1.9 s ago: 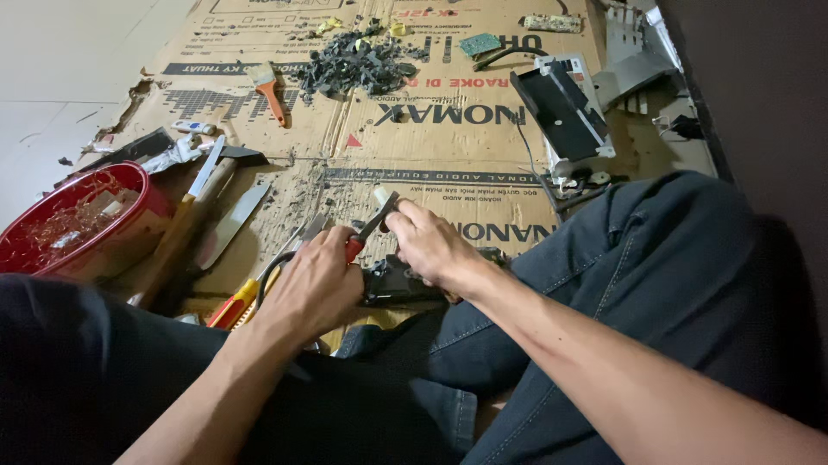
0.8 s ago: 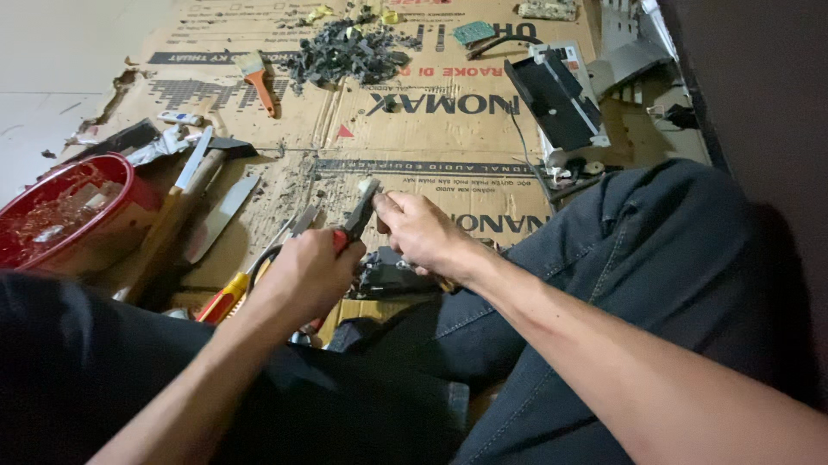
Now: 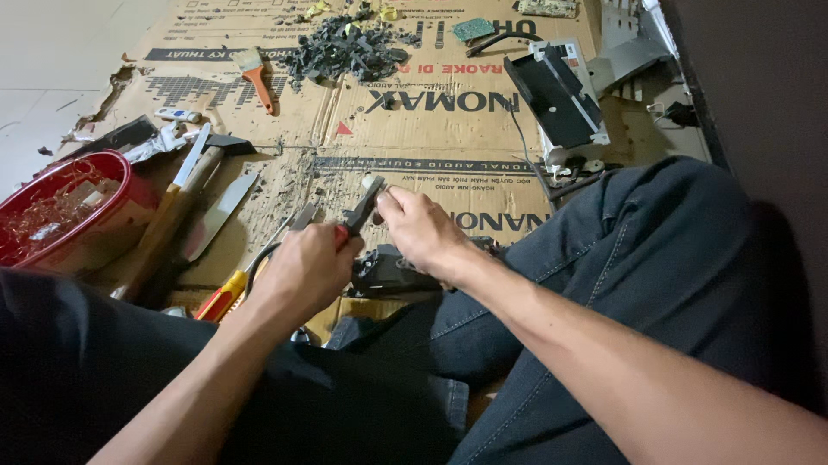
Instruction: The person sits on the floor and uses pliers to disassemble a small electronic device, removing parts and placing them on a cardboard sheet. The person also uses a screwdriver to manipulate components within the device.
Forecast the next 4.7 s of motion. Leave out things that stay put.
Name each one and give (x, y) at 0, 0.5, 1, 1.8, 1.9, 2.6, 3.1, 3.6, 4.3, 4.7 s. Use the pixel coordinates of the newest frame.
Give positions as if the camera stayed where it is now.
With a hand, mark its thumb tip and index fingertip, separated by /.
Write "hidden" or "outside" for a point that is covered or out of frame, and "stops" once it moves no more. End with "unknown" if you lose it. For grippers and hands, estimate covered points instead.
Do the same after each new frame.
red-handled pliers: (343, 232) (340, 238) (342, 232) (349, 241) (350, 242) (340, 239) (314, 241) (326, 244) (326, 254) (326, 254)
orange-handled screwdriver: (442, 279) (443, 279) (435, 279) (435, 278) (431, 277) (425, 276) (420, 224) (422, 225) (409, 229) (407, 232)
small white metal piece: (369, 181) (366, 187) (366, 177) (369, 183) (371, 185) (368, 184) (344, 190) (334, 202) (336, 214) (337, 220)
left hand: (363, 250)/(344, 271) (363, 256)/(335, 280) (346, 243)/(335, 243) (371, 255)/(350, 269) (371, 254)/(347, 280) (366, 248)/(347, 277) (333, 248)/(315, 274) (336, 258)/(319, 264) (329, 221)/(332, 217) (321, 230)/(337, 229)
right hand: (387, 197)/(379, 222) (375, 193)/(382, 231) (384, 197)/(375, 225) (377, 176)/(372, 223) (383, 181)/(372, 230) (377, 192)/(388, 226) (391, 196)/(398, 229) (397, 220)/(403, 231) (387, 233)/(389, 245) (386, 233)/(389, 246)

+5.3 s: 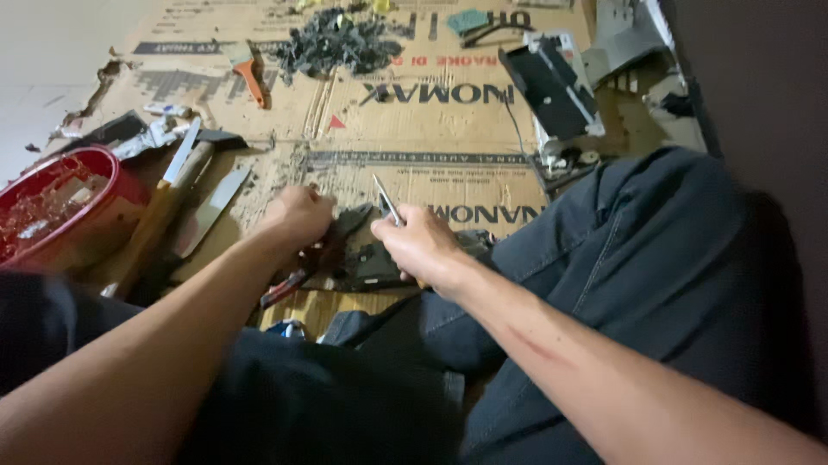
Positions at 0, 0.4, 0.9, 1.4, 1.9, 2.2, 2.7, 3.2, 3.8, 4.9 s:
orange-handled screwdriver: (399, 222) (392, 227) (388, 224) (391, 205) (364, 209) (304, 216) hidden hidden hidden hidden
left hand: (336, 209)/(333, 225) (245, 188)/(264, 197) (110, 200)/(153, 194) (316, 193)/(311, 203) (368, 259)/(361, 245) (332, 237)/(324, 242) (335, 266)/(344, 279) (345, 259)/(341, 277) (382, 252)/(382, 262) (383, 232)/(376, 247)
right hand: (379, 226)/(382, 240) (391, 213)/(380, 219) (390, 217)/(374, 225) (382, 195)/(377, 207) (358, 197)/(366, 216) (365, 244)/(386, 227) (393, 292)/(410, 237) (387, 294)/(404, 238) (395, 263)/(411, 232) (390, 270)/(394, 250)

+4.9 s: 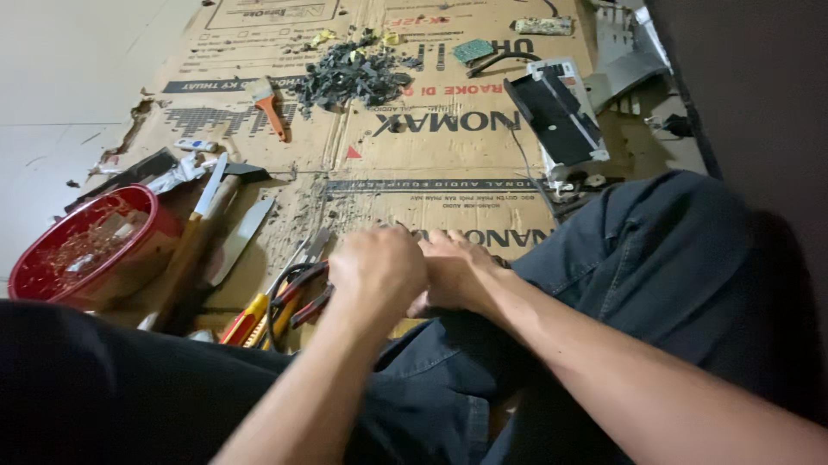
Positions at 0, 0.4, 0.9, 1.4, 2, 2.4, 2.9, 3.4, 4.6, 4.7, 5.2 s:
orange-handled screwdriver: hidden hidden (366, 265) (375, 273) (385, 283) (393, 289) (357, 281) hidden (351, 290) (368, 298) (380, 289)
black electronic device mechanism: hidden (411, 281) (407, 297) (406, 293) (407, 283) (406, 280) (400, 287) (400, 287) (395, 288) (396, 288) (413, 287)
left hand: (401, 259)/(395, 273) (397, 305)/(402, 283) (368, 276)/(368, 270) (373, 303)/(376, 301) (410, 310)/(397, 321) (392, 300)/(401, 293) (355, 285)/(358, 280) (361, 318)/(374, 316) (368, 301)/(372, 295) (361, 295)/(368, 294) (379, 300)/(388, 290)
right hand: (408, 294)/(411, 275) (431, 279)/(426, 269) (396, 283)/(403, 259) (403, 311)/(414, 264) (414, 299)/(417, 269) (415, 294)/(417, 260) (393, 292)/(404, 260) (391, 300)/(396, 262) (390, 288)/(387, 262) (391, 282)/(387, 263) (397, 232)/(393, 230)

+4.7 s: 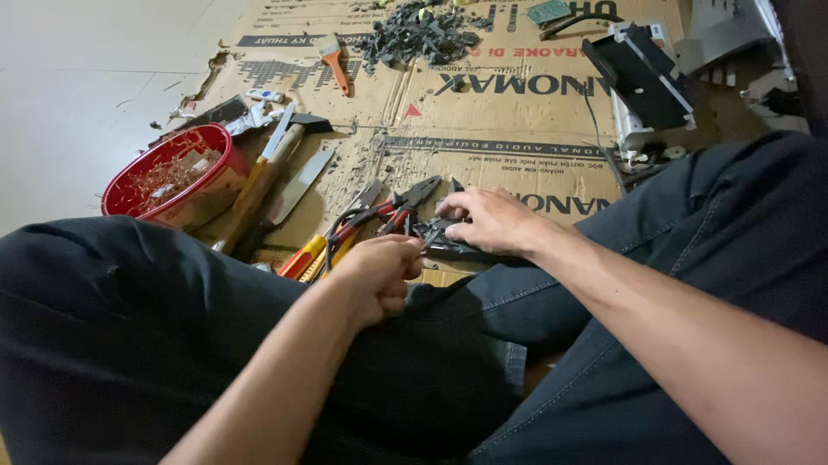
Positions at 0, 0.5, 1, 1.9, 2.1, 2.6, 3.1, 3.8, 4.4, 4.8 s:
orange-handled screwdriver: (424, 244) (436, 237) hidden hidden hidden hidden (415, 227) hidden hidden (445, 243)
left hand: (418, 239)/(424, 241) (436, 247)/(443, 241) (414, 250)/(423, 254) (429, 258)/(436, 260) (434, 264)/(439, 263) (438, 265)/(443, 269) (410, 233)/(416, 228) (441, 242)/(444, 244) (441, 246)/(447, 251) (437, 248)/(440, 250)
right hand: (446, 234)/(442, 218) (457, 185)/(452, 184) (454, 257)/(463, 220) (458, 263)/(463, 223) (454, 259)/(460, 221) (458, 258)/(464, 221) (445, 237)/(450, 222) (463, 251)/(468, 219) (460, 256)/(467, 222) (462, 249)/(470, 219)

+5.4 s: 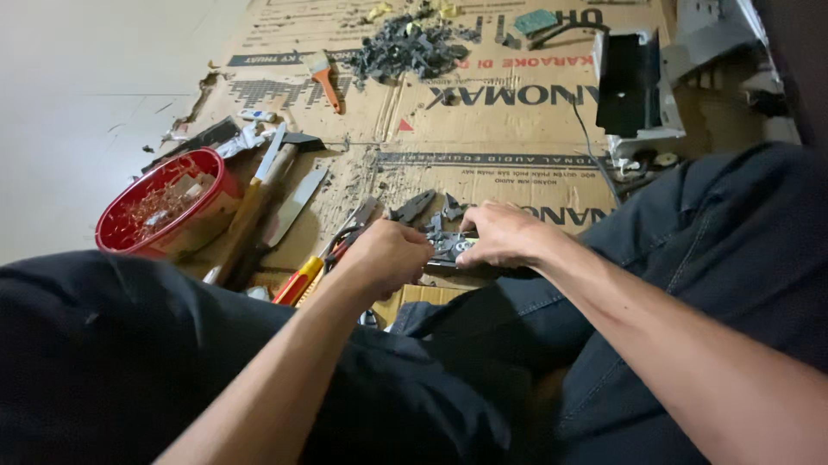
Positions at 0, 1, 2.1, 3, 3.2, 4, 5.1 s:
orange-handled screwdriver: (433, 262) hidden hidden (406, 239) (402, 244) hidden (422, 255)
left hand: (432, 250)/(437, 257) (437, 255)/(440, 252) (416, 251)/(410, 257) (417, 259)/(422, 254) (397, 256)/(406, 253) (412, 242)/(404, 250) (419, 262)/(424, 271)
right hand: (457, 265)/(464, 232) (445, 249)/(452, 233) (445, 276)/(458, 237) (449, 267)/(458, 227) (447, 268)/(457, 228) (460, 244)/(464, 236) (445, 270)/(467, 233)

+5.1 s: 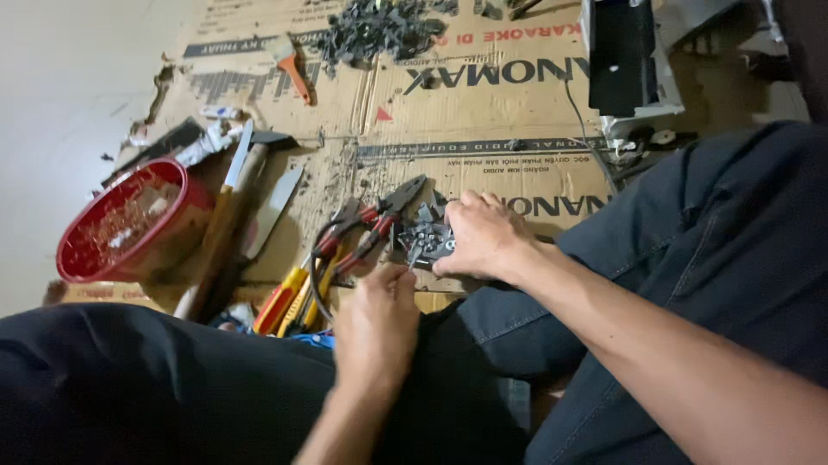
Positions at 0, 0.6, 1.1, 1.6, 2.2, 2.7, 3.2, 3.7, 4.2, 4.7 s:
orange-handled screwdriver: (410, 265) hidden hidden hidden hidden hidden hidden (433, 250) (417, 247) (416, 249)
black electronic device mechanism: (437, 244) (446, 244) (439, 245) (440, 244) (440, 243) (453, 242) (452, 243) (451, 243) (461, 253) (460, 250)
left hand: (408, 275)/(414, 281) (398, 258)/(398, 262) (402, 248)/(407, 257) (406, 285)/(418, 279) (401, 277)/(410, 273) (421, 256)/(430, 259) (438, 261)/(432, 256) (430, 260)/(437, 252) (412, 255)/(417, 244) (412, 257)/(416, 252)
right hand: (436, 274)/(457, 231) (438, 268)/(452, 226) (460, 258)/(448, 231) (439, 273)/(452, 227) (434, 278)/(452, 226) (450, 263)/(466, 233) (471, 239)/(472, 230) (450, 263)/(466, 228) (434, 233)/(444, 230) (444, 221)/(453, 226)

